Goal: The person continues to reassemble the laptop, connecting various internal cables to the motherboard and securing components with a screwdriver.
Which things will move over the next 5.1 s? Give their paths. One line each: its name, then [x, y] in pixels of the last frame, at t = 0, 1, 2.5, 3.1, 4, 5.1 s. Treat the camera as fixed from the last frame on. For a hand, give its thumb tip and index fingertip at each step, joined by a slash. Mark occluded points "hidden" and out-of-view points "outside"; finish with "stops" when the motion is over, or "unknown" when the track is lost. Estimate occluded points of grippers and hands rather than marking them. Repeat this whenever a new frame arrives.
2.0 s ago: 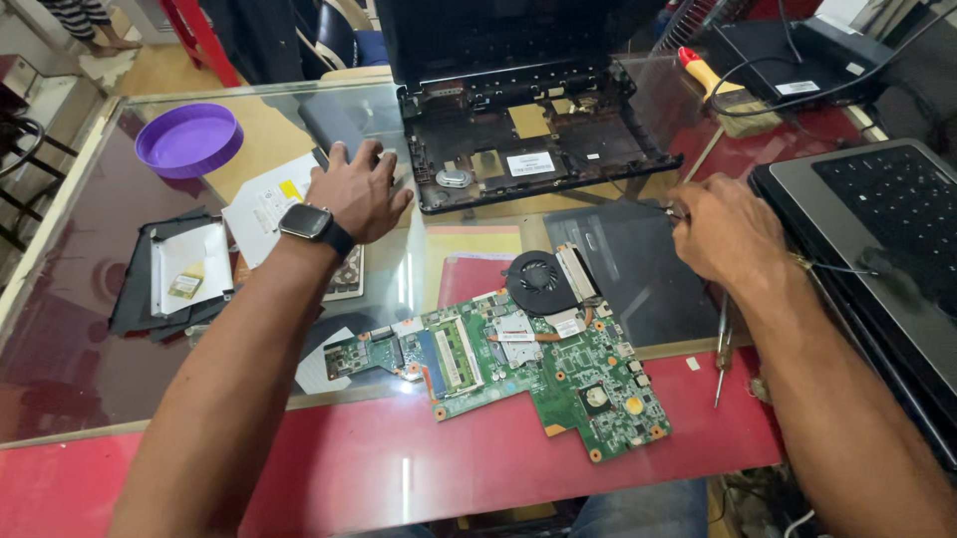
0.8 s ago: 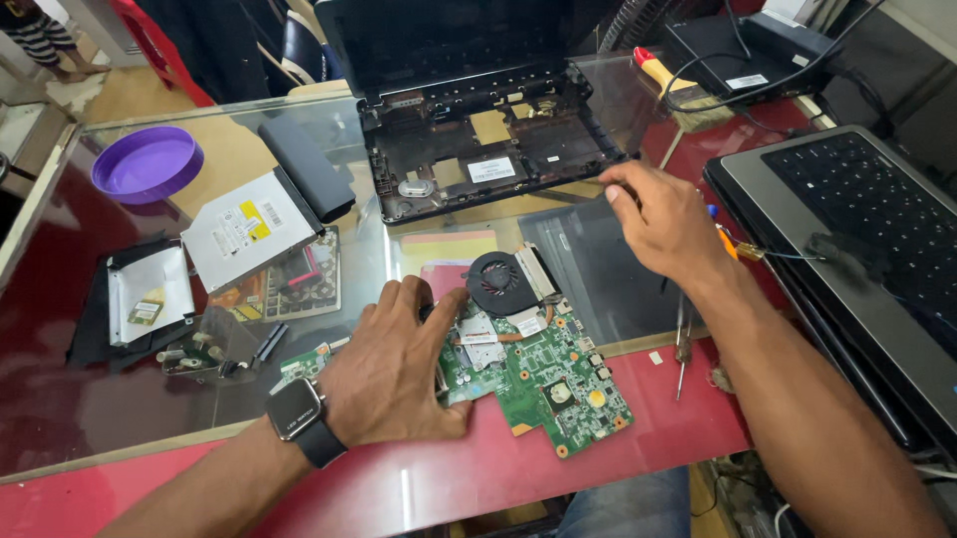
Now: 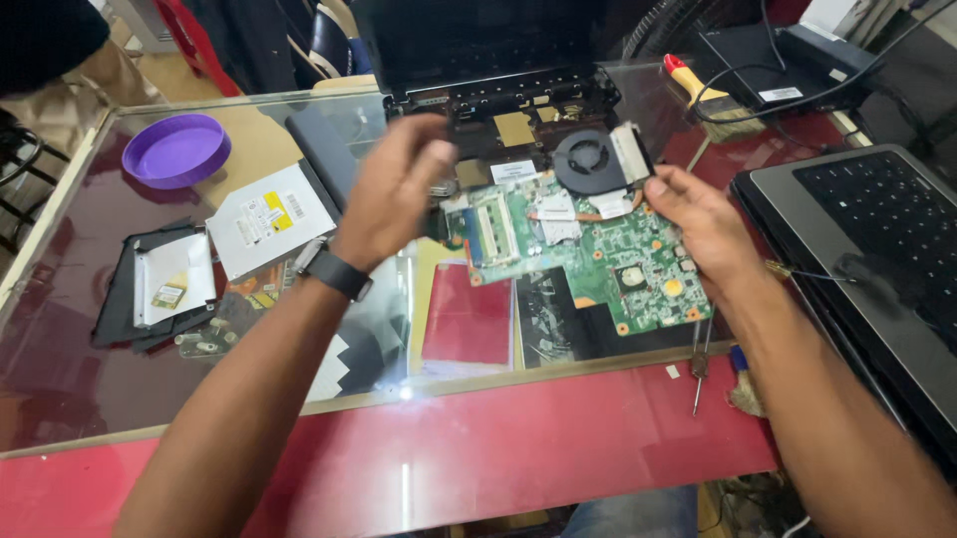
green motherboard with cooling fan: [568, 236] [648, 152] [845, 119] [860, 124] [908, 306] [632, 340]
open black laptop chassis with screen: [501, 93] [465, 115] [518, 264] [500, 289] [495, 299] [488, 228]
left hand: [446, 144]/[444, 118] [377, 8]/[391, 9] [304, 105]/[340, 133] [261, 204]/[302, 208] [285, 214]/[302, 209] [290, 91]/[320, 91]
right hand: [652, 186]/[639, 175] [772, 146]/[758, 122] [914, 125]/[867, 121] [900, 132]/[853, 110] [915, 262]/[879, 199] [730, 343]/[688, 302]

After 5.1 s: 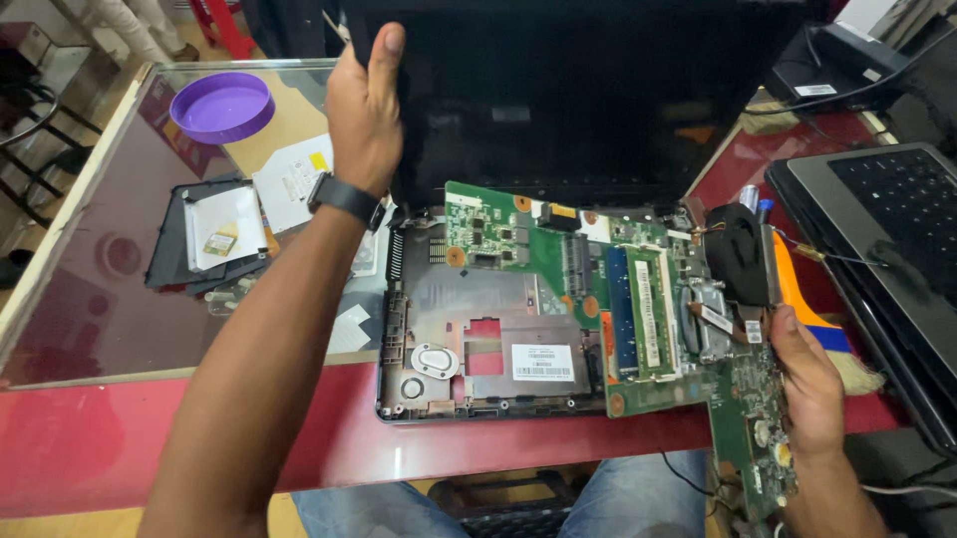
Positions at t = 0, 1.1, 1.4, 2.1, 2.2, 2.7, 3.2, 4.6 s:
green motherboard with cooling fan: [665, 314] [590, 309] [575, 320] [570, 316] [569, 315] [565, 316] [564, 316] [598, 277]
left hand: [388, 33]/[402, 41] [516, 290]/[484, 322] [495, 299]/[439, 355] [481, 304]/[435, 363] [479, 302]/[431, 361] [474, 303]/[430, 355] [479, 302]/[433, 365] [434, 295]/[483, 295]
right hand: [781, 306]/[736, 271] [716, 299]/[710, 280] [722, 295]/[697, 289] [689, 296]/[689, 292] [692, 277]/[680, 259] [752, 174]/[741, 159] [689, 192]/[690, 197] [574, 343]/[527, 173]

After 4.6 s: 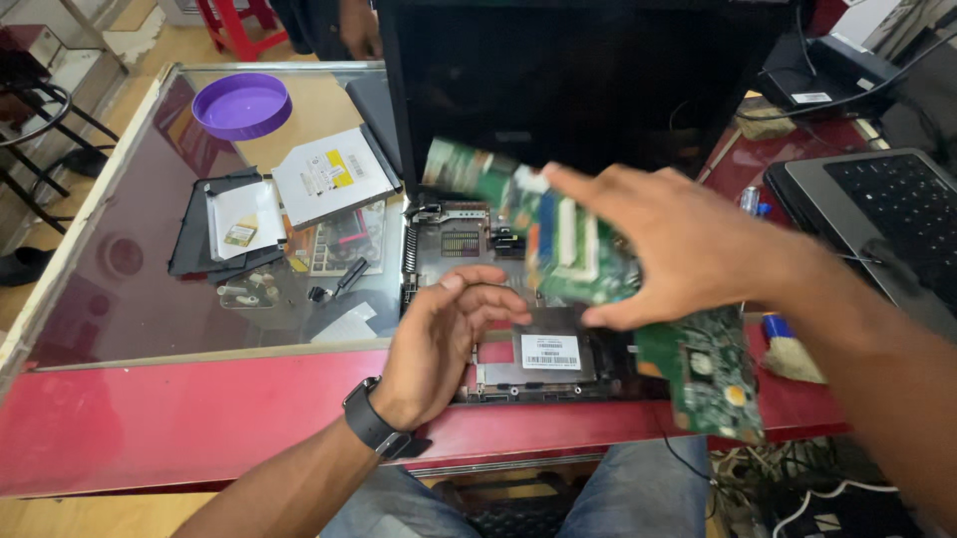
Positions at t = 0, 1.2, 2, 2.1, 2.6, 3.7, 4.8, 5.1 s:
green motherboard with cooling fan: [613, 266] [605, 327] [708, 215] [686, 216] [702, 204] [704, 229] [634, 238] [537, 243]
left hand: [458, 281]/[503, 282] [388, 314]/[386, 286] [406, 309]/[408, 292] [407, 308]/[409, 292] [414, 304]/[429, 298] [385, 294]/[402, 295] [488, 397]/[481, 302] [479, 359]/[462, 360]
right hand: [589, 329]/[546, 168] [591, 375]/[540, 250] [778, 164]/[580, 155] [744, 159]/[572, 161] [783, 122]/[551, 183] [792, 153]/[576, 137] [698, 185]/[705, 96] [558, 175]/[629, 103]

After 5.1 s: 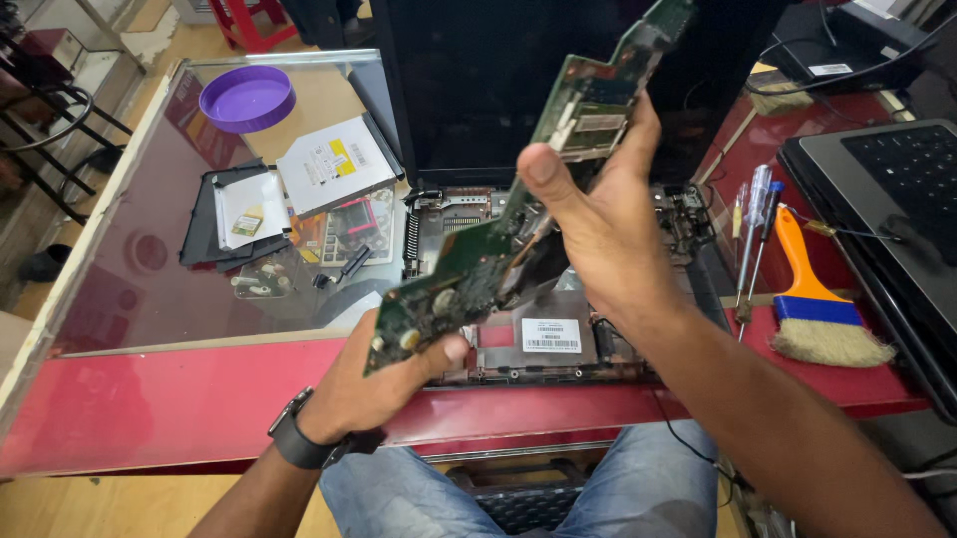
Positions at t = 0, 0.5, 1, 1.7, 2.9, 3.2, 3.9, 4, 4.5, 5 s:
green motherboard with cooling fan: [523, 224] [509, 211] [624, 142] [584, 245] [582, 200] [589, 236] [530, 263] [535, 263] [536, 270] [520, 264]
left hand: [468, 341]/[454, 343] [416, 291]/[438, 355] [356, 263]/[425, 268] [347, 269]/[391, 259] [351, 270]/[417, 254] [398, 293]/[449, 273] [444, 335]/[428, 269] [450, 332]/[442, 275] [440, 313]/[427, 288] [410, 308]/[416, 286]
right hand: [536, 152]/[616, 78] [603, 154]/[599, 113] [813, 101]/[829, 87] [657, 165]/[654, 147] [720, 171]/[741, 104] [650, 213]/[676, 175] [674, 259]/[704, 256] [721, 224]/[688, 188] [689, 192]/[677, 184] [660, 183]/[643, 174]

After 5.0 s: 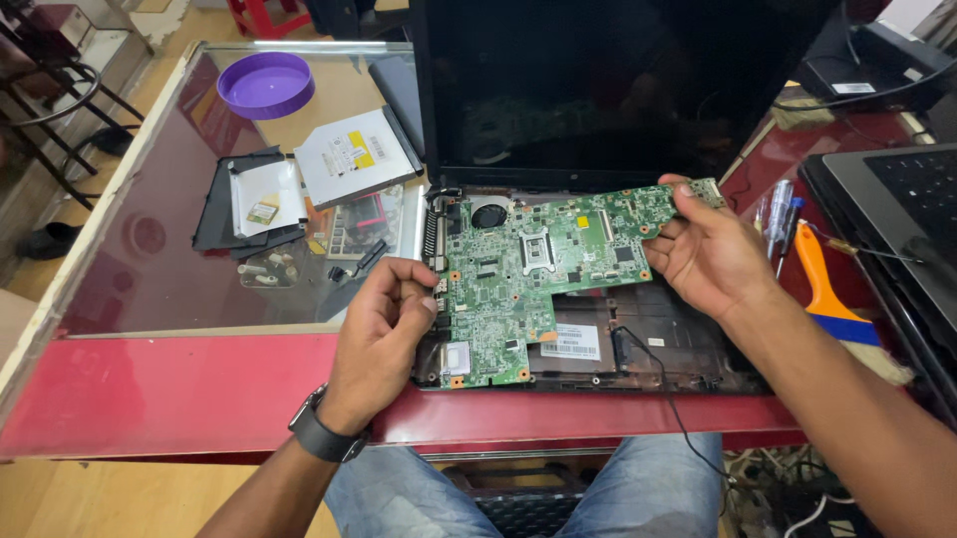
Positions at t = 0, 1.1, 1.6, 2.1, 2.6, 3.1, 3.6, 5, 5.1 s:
left hand: [428, 304]/[434, 283] [411, 296]/[415, 279] [399, 296]/[420, 272] [425, 327]/[439, 287] [428, 320]/[432, 288] [401, 307]/[424, 291] [418, 311]/[424, 295] [421, 311]/[431, 308] [419, 311]/[431, 309]
right hand: [681, 192]/[664, 182] [674, 190]/[660, 179] [675, 203]/[663, 191] [651, 218]/[658, 164] [656, 208]/[662, 170] [660, 201]/[666, 166] [654, 205]/[666, 164] [608, 264]/[619, 202] [608, 284]/[612, 199]

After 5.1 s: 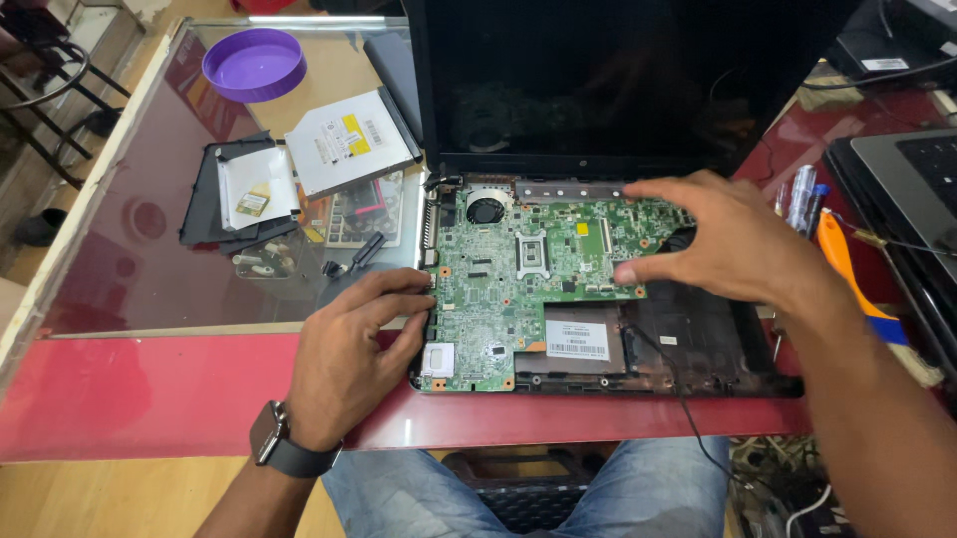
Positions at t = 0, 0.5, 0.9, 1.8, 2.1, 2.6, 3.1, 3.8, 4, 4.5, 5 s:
left hand: [419, 312]/[432, 309] [410, 314]/[423, 305] [392, 311]/[412, 288] [403, 317]/[412, 277] [399, 311]/[410, 284] [411, 312]/[417, 286] [432, 321]/[431, 296] [432, 318]/[431, 292] [431, 318]/[433, 292] [429, 314]/[432, 294] [435, 216]/[422, 196]
right hand: [621, 282]/[626, 188] [647, 319]/[594, 203] [647, 290]/[601, 190] [648, 281]/[601, 186] [644, 286]/[599, 185] [644, 297]/[596, 198] [630, 309]/[587, 217] [657, 251]/[633, 191] [652, 244]/[632, 210] [597, 252]/[586, 224] [597, 258]/[591, 231]

